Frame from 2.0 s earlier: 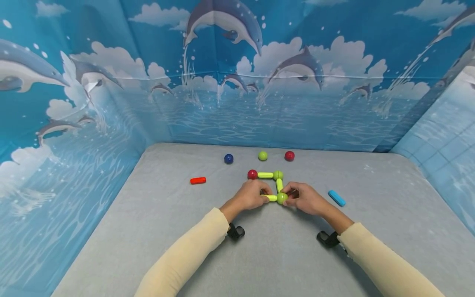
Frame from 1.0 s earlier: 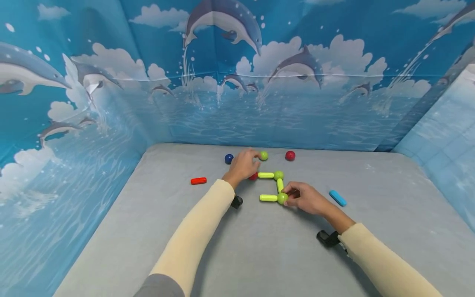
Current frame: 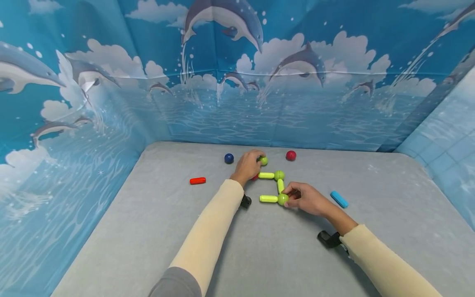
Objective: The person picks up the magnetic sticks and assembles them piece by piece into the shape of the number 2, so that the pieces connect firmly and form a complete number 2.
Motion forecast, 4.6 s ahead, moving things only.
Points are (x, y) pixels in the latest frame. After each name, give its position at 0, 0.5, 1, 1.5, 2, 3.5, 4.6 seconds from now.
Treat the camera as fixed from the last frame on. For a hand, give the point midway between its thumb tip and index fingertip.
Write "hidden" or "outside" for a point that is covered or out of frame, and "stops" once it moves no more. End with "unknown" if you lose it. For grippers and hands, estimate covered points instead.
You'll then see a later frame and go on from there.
green magnetic ball: (263, 161) (262, 163) (259, 159) (245, 165) (236, 184) (253, 197) (254, 197)
left hand: (271, 159) (270, 160) (268, 158) (255, 165) (246, 185) (262, 196) (264, 197)

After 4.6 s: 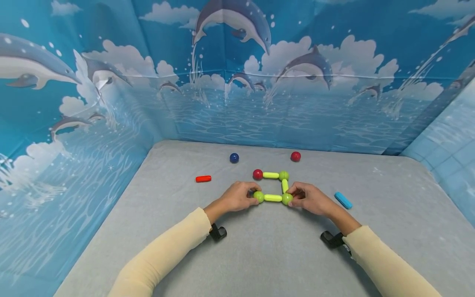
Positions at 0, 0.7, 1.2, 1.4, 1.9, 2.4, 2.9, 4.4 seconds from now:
red magnetic stick: (203, 178) (204, 178) (204, 178) (205, 178) (207, 181) (224, 188) (243, 213) (254, 206)
left hand: (268, 196) (234, 176) (212, 176) (212, 177) (214, 182) (232, 190) (252, 211) (261, 205)

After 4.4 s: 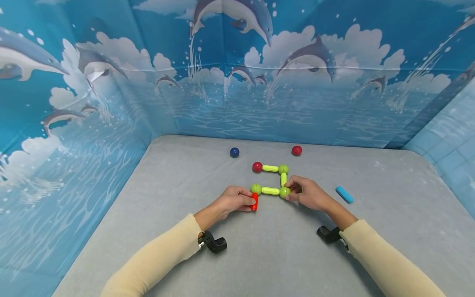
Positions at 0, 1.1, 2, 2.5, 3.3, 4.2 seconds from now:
left hand: (262, 200) (254, 188) (265, 189) stops
right hand: (293, 193) (293, 195) (293, 191) (292, 189) (307, 148) (305, 157)

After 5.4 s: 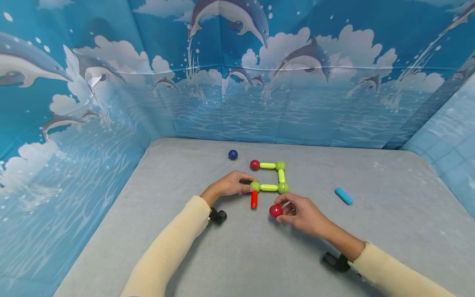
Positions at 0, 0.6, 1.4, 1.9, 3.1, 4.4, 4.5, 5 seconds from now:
red magnetic ball: (275, 211) (259, 213) (256, 213) (256, 212) stops
light blue magnetic stick: (344, 196) (344, 196) (344, 196) (344, 196) (345, 194) (302, 199) (299, 199) (294, 204)
left hand: (263, 186) (263, 186) (263, 186) (264, 186) (254, 200) (261, 209) stops
right hand: (284, 212) (267, 215) (264, 215) (278, 200) (352, 187) (309, 200) (306, 201) (300, 205)

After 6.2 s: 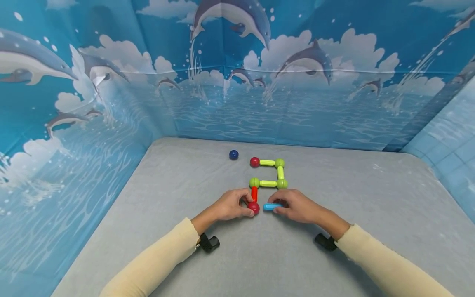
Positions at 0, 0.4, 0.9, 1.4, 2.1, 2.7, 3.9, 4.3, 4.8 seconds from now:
left hand: (260, 209) (260, 209) (260, 209) (260, 209) (259, 209) (259, 208) (258, 204) (239, 161) (242, 152)
right hand: (278, 208) (275, 209) (273, 209) (280, 199) (286, 181) (270, 161) (286, 185) stops

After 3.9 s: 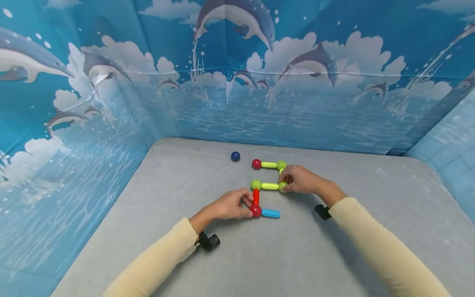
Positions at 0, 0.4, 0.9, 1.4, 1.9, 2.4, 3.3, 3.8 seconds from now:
dark blue magnetic ball: (235, 156) (235, 156) (235, 156) (235, 161) (259, 186) (282, 210) (286, 217) (286, 214)
left hand: (259, 207) (241, 163) (243, 153) (244, 159) (266, 186) (290, 209) stops

